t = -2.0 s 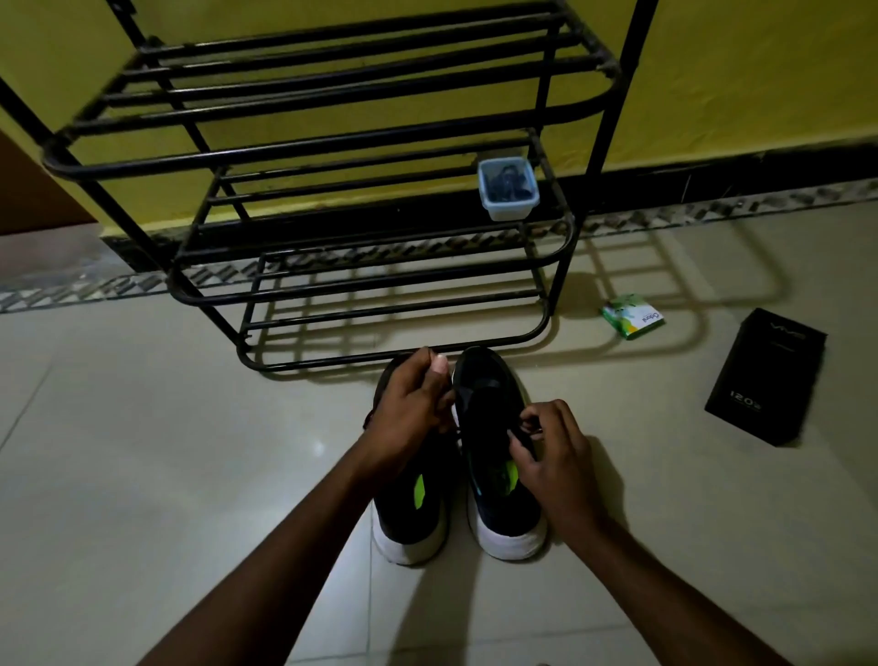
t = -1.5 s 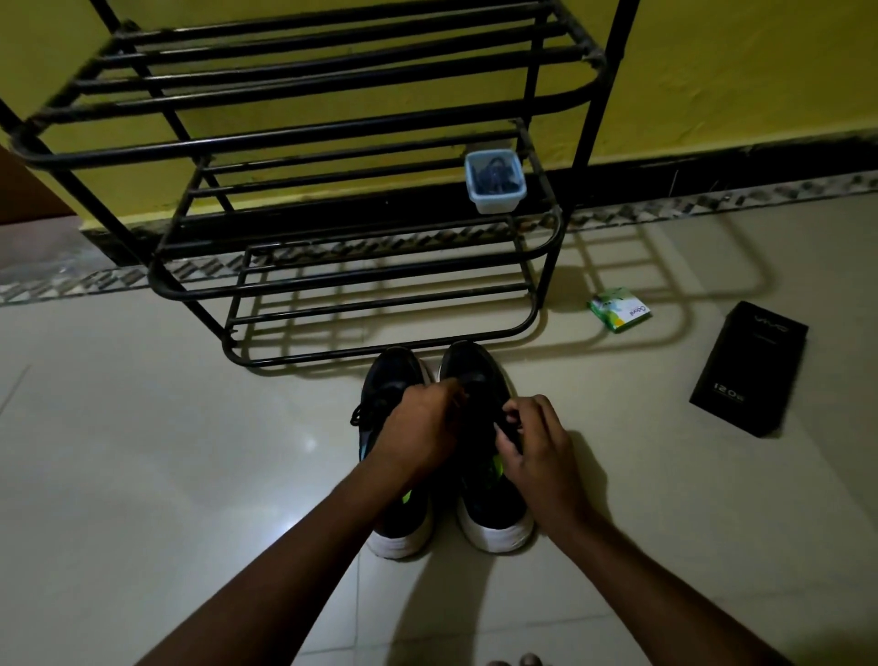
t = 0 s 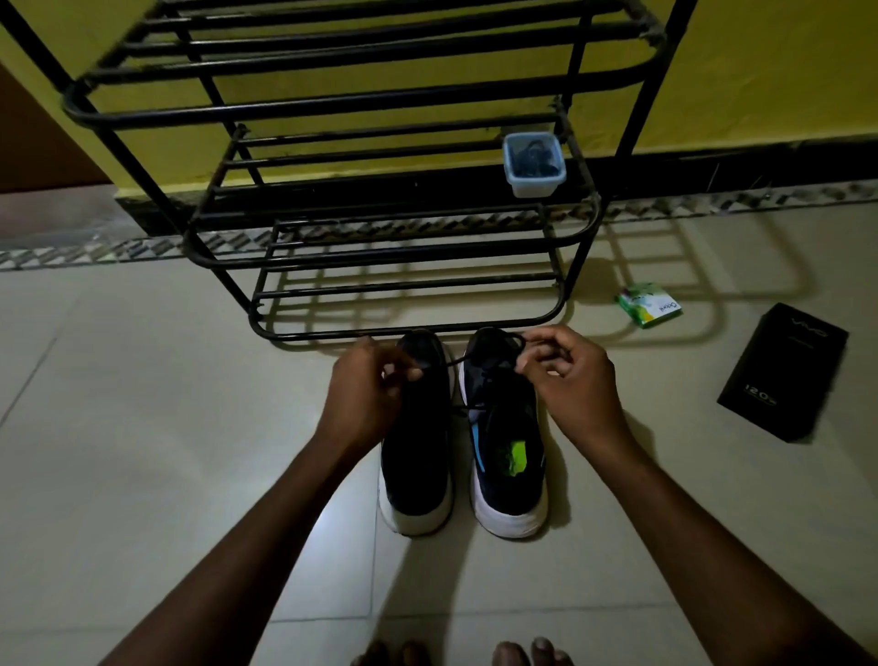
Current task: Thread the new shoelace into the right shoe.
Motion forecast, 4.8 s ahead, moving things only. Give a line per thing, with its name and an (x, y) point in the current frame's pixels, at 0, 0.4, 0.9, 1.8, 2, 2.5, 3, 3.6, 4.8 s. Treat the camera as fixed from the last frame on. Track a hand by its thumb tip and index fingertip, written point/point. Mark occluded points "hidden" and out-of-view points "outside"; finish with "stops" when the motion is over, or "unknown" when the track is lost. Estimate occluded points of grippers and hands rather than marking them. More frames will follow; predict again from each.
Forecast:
black shoelace: (486, 373) (506, 393) (519, 397) (519, 400) (523, 398) (538, 401) (549, 396) (521, 399) (531, 345)
left hand: (409, 374)/(416, 372) (491, 395)/(484, 393) (512, 402)/(503, 400) (510, 408)/(506, 399) (511, 409)/(510, 397) (513, 407)/(499, 397) (511, 416)/(486, 388) (495, 385)/(492, 390) (510, 275)/(524, 265)
right hand: (522, 360)/(522, 344) (512, 420)/(538, 362) (528, 415)/(558, 376) (532, 404)/(541, 378) (539, 403)/(548, 382) (568, 400)/(562, 378) (612, 349)/(595, 361) (551, 393)/(561, 406) (576, 255)/(554, 295)

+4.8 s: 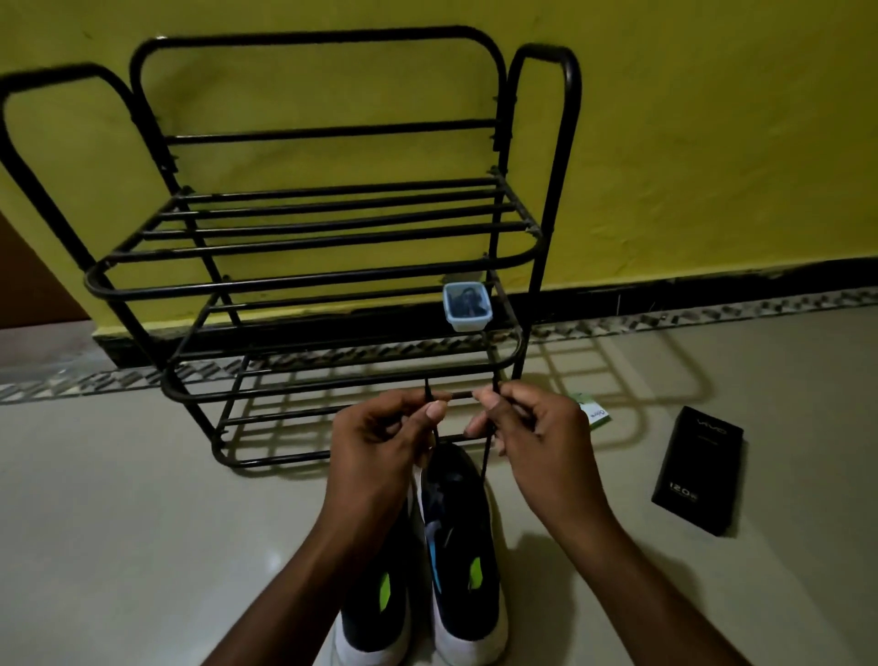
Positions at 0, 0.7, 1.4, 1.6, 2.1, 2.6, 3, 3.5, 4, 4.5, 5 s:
black shoelace: (460, 460) (452, 438) (453, 484) (462, 505) (468, 505) (444, 493) (424, 487) (461, 477) (470, 479) (457, 482) (460, 511)
left hand: (440, 404)/(450, 396) (437, 390)/(439, 386) (412, 406)/(415, 417) (412, 502)/(410, 488) (452, 493)/(450, 510) (404, 470)/(413, 471) (386, 474)/(386, 487) (449, 460)/(454, 471) (466, 483)/(455, 479) (441, 466)/(452, 469) (402, 505)/(397, 517)
right hand: (487, 387)/(474, 418) (455, 393)/(488, 364) (487, 407)/(490, 405) (495, 467)/(483, 469) (482, 502)/(479, 505) (477, 480)/(475, 486) (443, 534)/(451, 524) (483, 459)/(474, 454) (483, 458)/(475, 456) (471, 472)/(475, 472) (508, 497)/(526, 506)

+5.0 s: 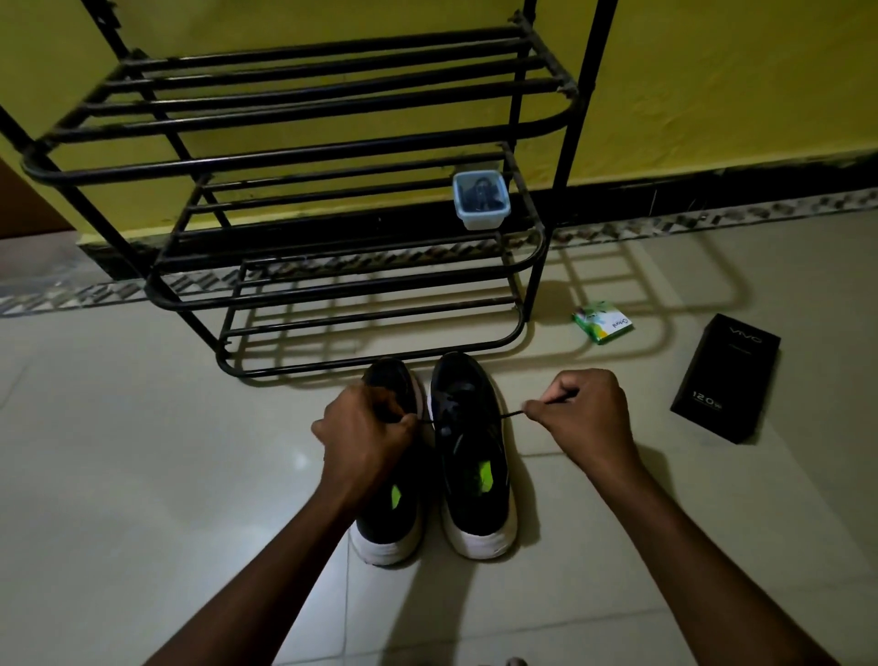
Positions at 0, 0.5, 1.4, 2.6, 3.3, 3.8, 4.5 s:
left hand: (411, 414)/(405, 426) (385, 434)/(385, 438) (397, 410)/(386, 422) (446, 410)/(440, 422) (442, 431)/(436, 416) (450, 396)/(448, 430) (468, 429)/(471, 400)
right hand: (522, 406)/(542, 416) (552, 423)/(567, 432) (548, 418)/(568, 430) (499, 404)/(519, 403) (517, 429)/(531, 441) (506, 413)/(505, 431) (488, 414)/(480, 409)

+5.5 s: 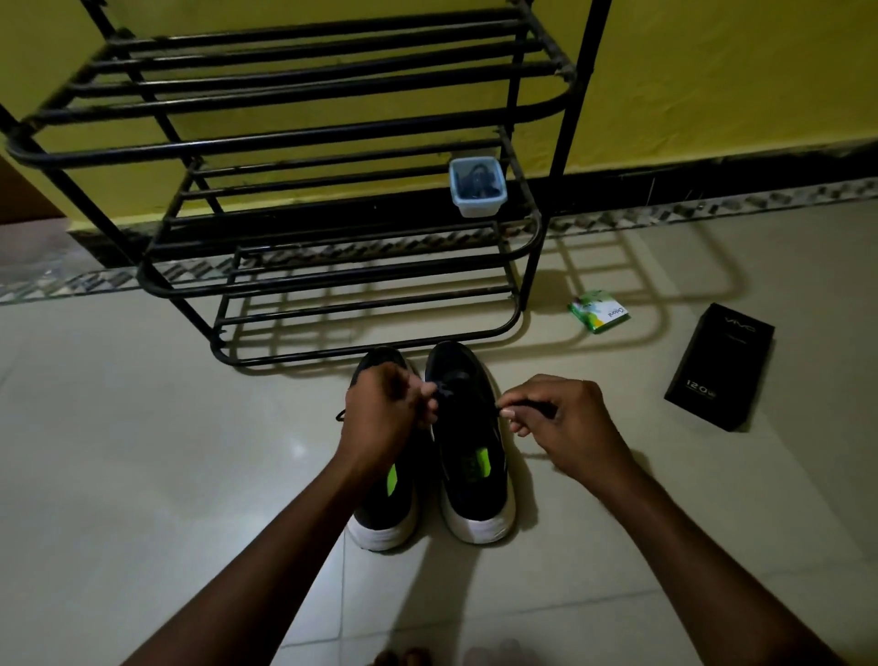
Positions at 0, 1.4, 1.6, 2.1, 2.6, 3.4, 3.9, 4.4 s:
black shoelace: (468, 408) (466, 394) (464, 394) (465, 411) (465, 418) (464, 418) (463, 417) (449, 412)
left hand: (423, 384)/(422, 393) (451, 395)/(459, 376) (456, 393)/(460, 381) (393, 417)/(410, 412) (383, 424)/(403, 414) (390, 398)/(397, 386) (402, 400)/(405, 396) (400, 534)/(393, 499)
right hand: (508, 407)/(499, 402) (479, 391)/(475, 374) (477, 387)/(472, 373) (525, 403)/(520, 398) (528, 421)/(525, 419) (525, 430)/(523, 426) (524, 426)/(522, 421) (466, 476)/(477, 458)

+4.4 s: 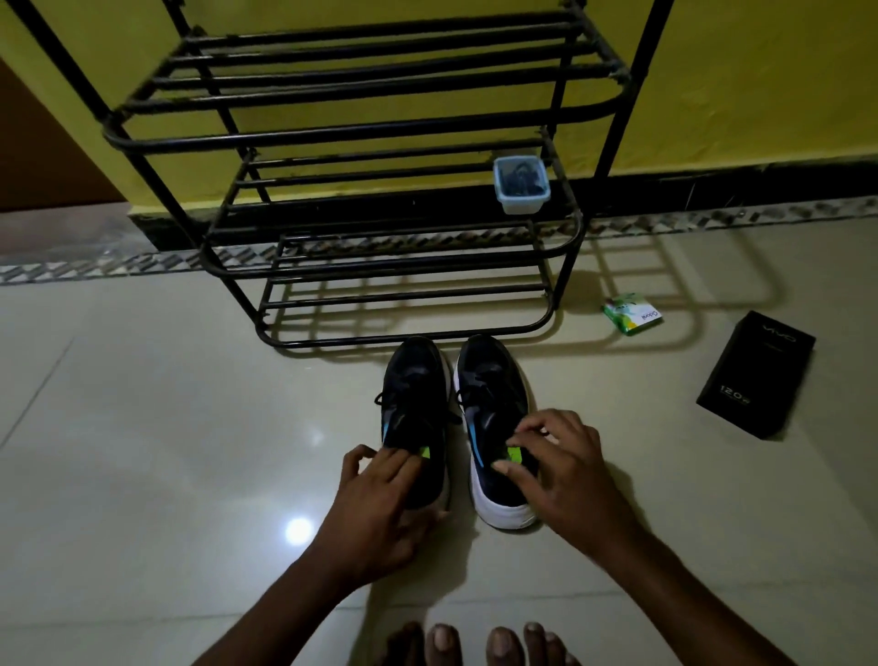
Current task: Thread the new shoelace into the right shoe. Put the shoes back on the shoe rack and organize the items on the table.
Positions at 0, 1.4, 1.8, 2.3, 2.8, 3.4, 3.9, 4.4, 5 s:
black sneaker with white sole: (413, 428) (274, 247) (302, 23) (337, 24) outside outside hidden hidden hidden
black sneaker with white sole: (494, 430) (513, 256) (485, 77) (458, 53) (455, 40) (463, 39) stops
small green and white Odonil box: (632, 313) (632, 313) (632, 313) (632, 313) (632, 313) (632, 313) (632, 313) (644, 310) outside
black Vivo box: (756, 375) (756, 375) (756, 375) (756, 375) (756, 375) (756, 375) (756, 375) (760, 363) outside
left hand: (434, 512)/(427, 479) (260, 300)/(310, 186) (287, 54)/outside (334, 47)/outside outside (722, 170)/(703, 146) (666, 322)/(660, 299) (660, 325)/(641, 295) outside
right hand: (500, 460)/(511, 446) (481, 279)/(493, 207) (435, 13)/outside (422, 14)/outside outside (769, 194)/(783, 181) (741, 333)/(764, 320) (716, 365)/(783, 338) outside

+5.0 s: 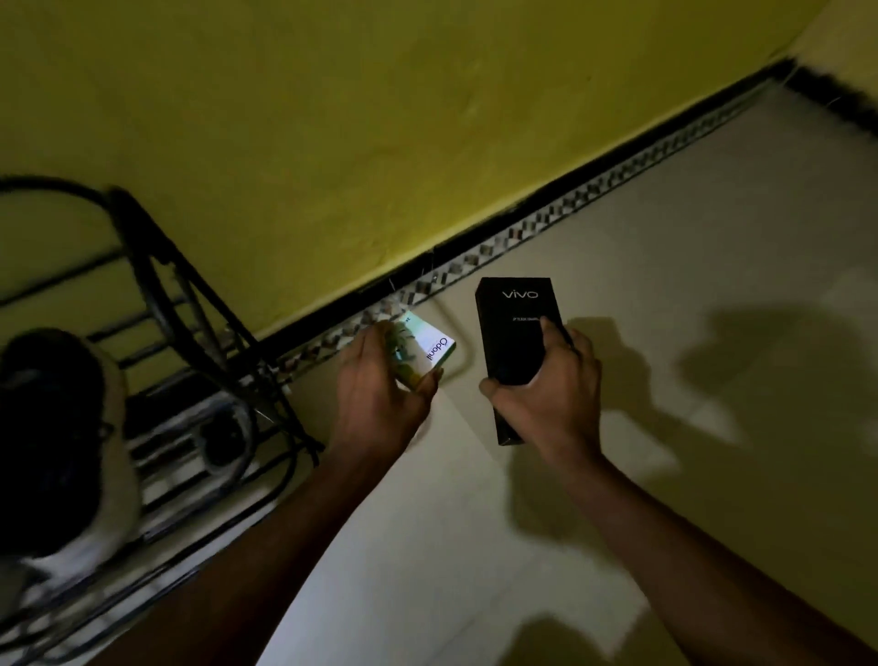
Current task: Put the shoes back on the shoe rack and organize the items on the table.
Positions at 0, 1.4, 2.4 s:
small green and white Odonil box: (418, 346) outside outside
black Vivo box: (524, 357) outside outside
left hand: (435, 373)/(393, 326) outside outside
right hand: (487, 380)/(546, 316) outside outside

